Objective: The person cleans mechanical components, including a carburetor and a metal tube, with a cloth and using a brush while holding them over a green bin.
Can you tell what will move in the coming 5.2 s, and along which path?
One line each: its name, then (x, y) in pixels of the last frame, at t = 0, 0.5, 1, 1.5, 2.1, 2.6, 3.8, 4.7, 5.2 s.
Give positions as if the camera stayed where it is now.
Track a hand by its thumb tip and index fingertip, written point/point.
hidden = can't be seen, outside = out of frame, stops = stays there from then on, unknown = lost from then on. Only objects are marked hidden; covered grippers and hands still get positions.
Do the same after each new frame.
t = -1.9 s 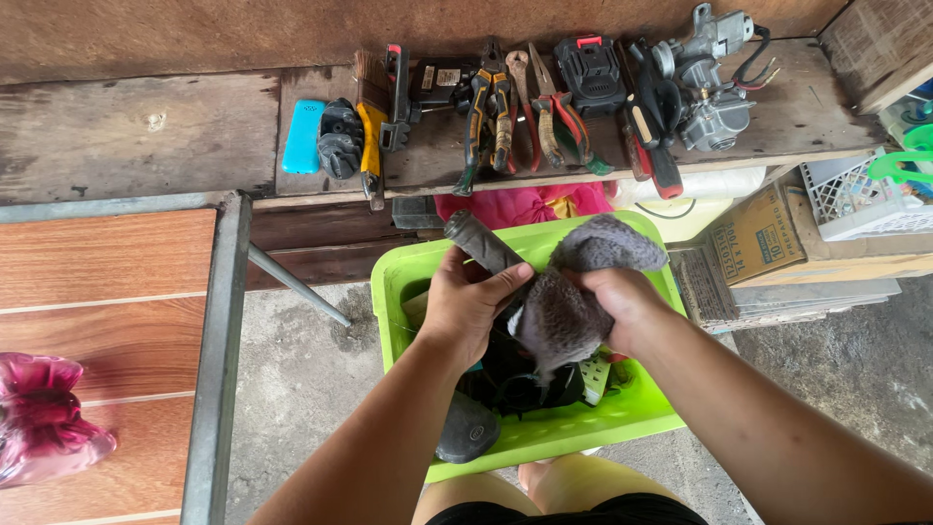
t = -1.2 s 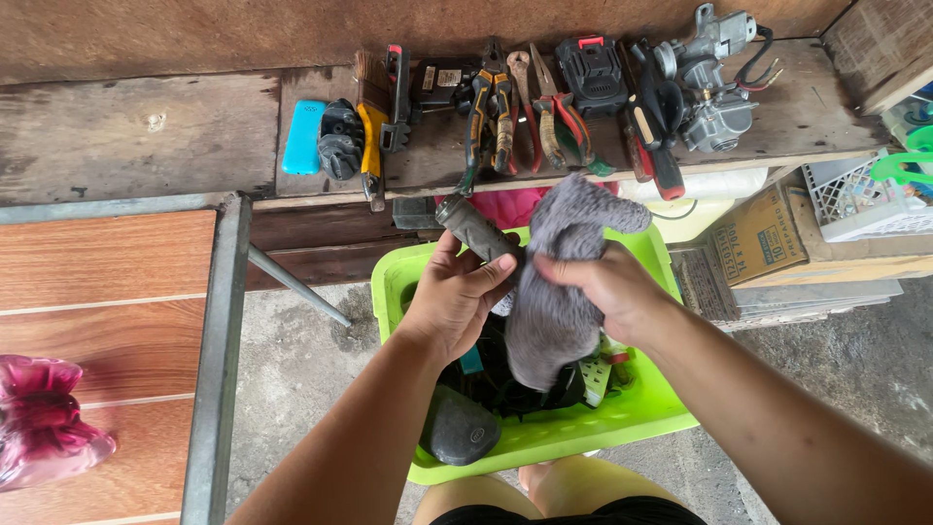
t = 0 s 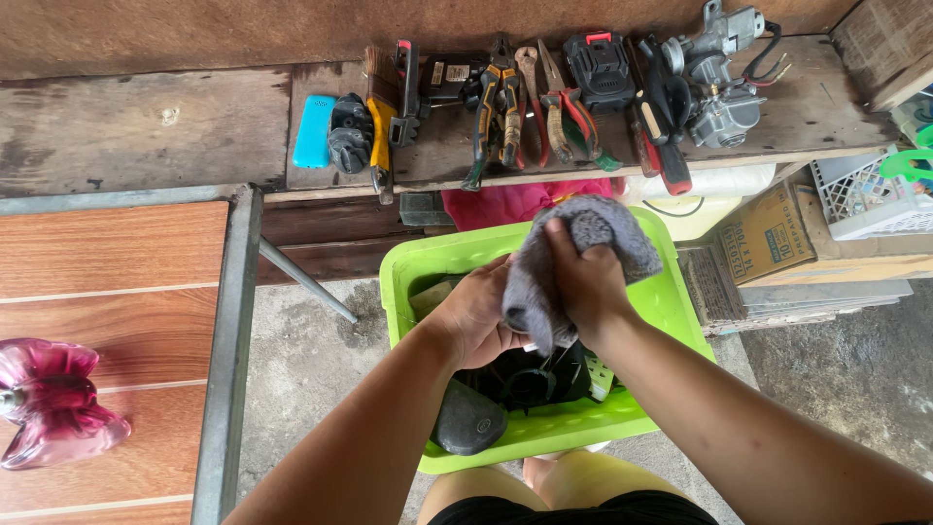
dark gray metal tube: (519, 319) (511, 263) (527, 326) (526, 272) (514, 327) (523, 271) (515, 259) (531, 286) (518, 284)
gray fluffy cloth: (571, 257) (570, 269) (576, 250) (588, 268) (562, 248) (582, 280) (560, 284) (588, 242) (575, 273)
left hand: (524, 260)/(547, 260) (487, 247)/(514, 245) (543, 278)/(554, 263) (521, 274)/(535, 270) (527, 276)/(550, 290) (514, 256)/(538, 262) (504, 254)/(527, 257) (553, 275)/(544, 277) (522, 252)/(543, 264)
right hand: (555, 226)/(547, 263) (571, 237)/(537, 248) (567, 212)/(566, 228) (622, 219)/(570, 231) (559, 220)/(549, 233) (599, 243)/(550, 253) (532, 295)/(526, 272) (577, 214)/(566, 228) (576, 237)/(561, 240)

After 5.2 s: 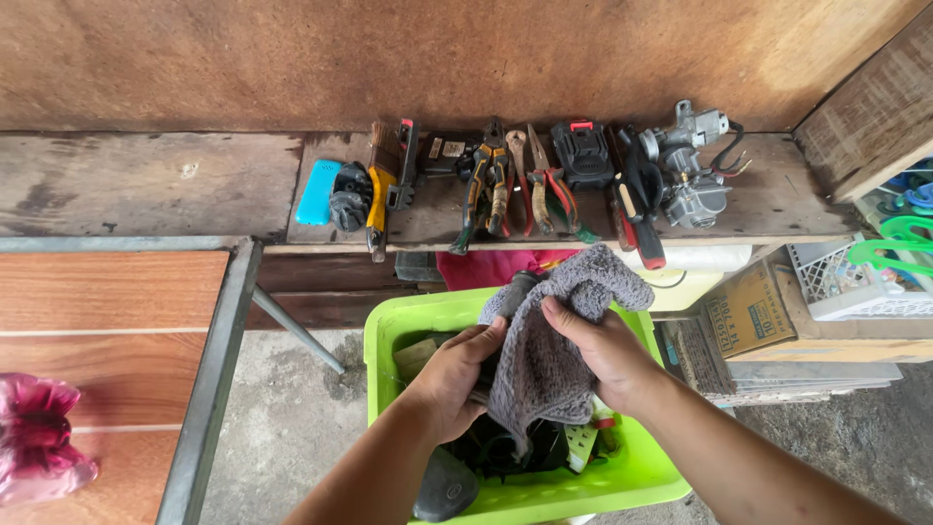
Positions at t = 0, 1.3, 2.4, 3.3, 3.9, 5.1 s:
dark gray metal tube: (496, 347) (498, 399) (498, 379) (499, 351) (499, 330) (507, 293)
gray fluffy cloth: (551, 338) (551, 323) (548, 326) (531, 328) (557, 307) (549, 327)
left hand: (499, 316)/(522, 328) (497, 324)/(517, 330) (509, 321)/(517, 316) (492, 311)/(523, 327) (494, 310)/(520, 316) (478, 295)/(521, 308)
right hand: (552, 304)/(539, 305) (520, 326)/(517, 322) (527, 301)/(523, 300) (501, 336)/(503, 308) (528, 336)/(517, 315) (593, 317)/(538, 320)

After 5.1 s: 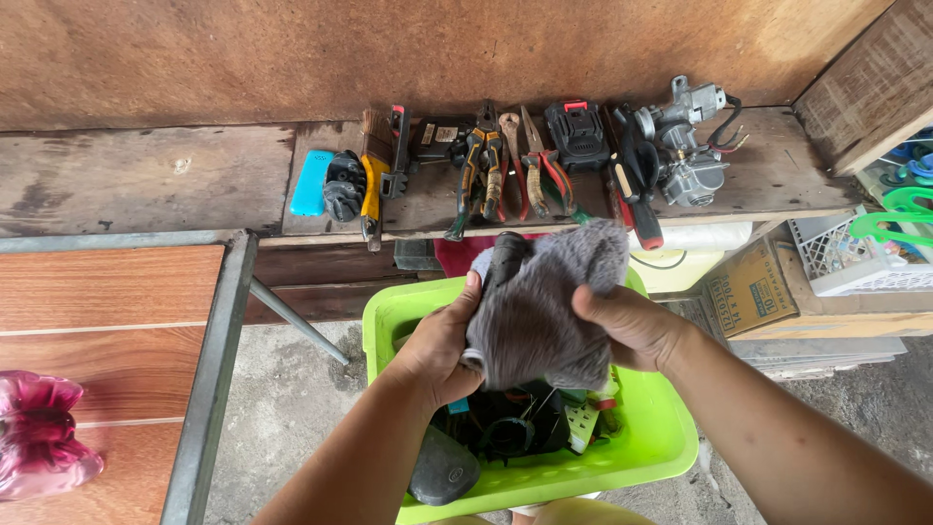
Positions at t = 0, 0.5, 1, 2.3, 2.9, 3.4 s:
dark gray metal tube: (503, 274) (491, 347) (492, 265) (489, 380) (483, 345) (507, 295)
gray fluffy cloth: (545, 306) (544, 276) (521, 318) (509, 317) (540, 305) (520, 316)
left hand: (474, 277)/(517, 289) (504, 306)/(510, 290) (475, 290)/(491, 287) (483, 320)/(498, 311) (478, 305)/(499, 322) (480, 302)/(504, 300)
right hand: (587, 293)/(534, 301) (519, 274)/(515, 268) (513, 323)/(499, 295) (499, 335)/(490, 316) (563, 272)/(528, 292) (500, 341)/(499, 309)

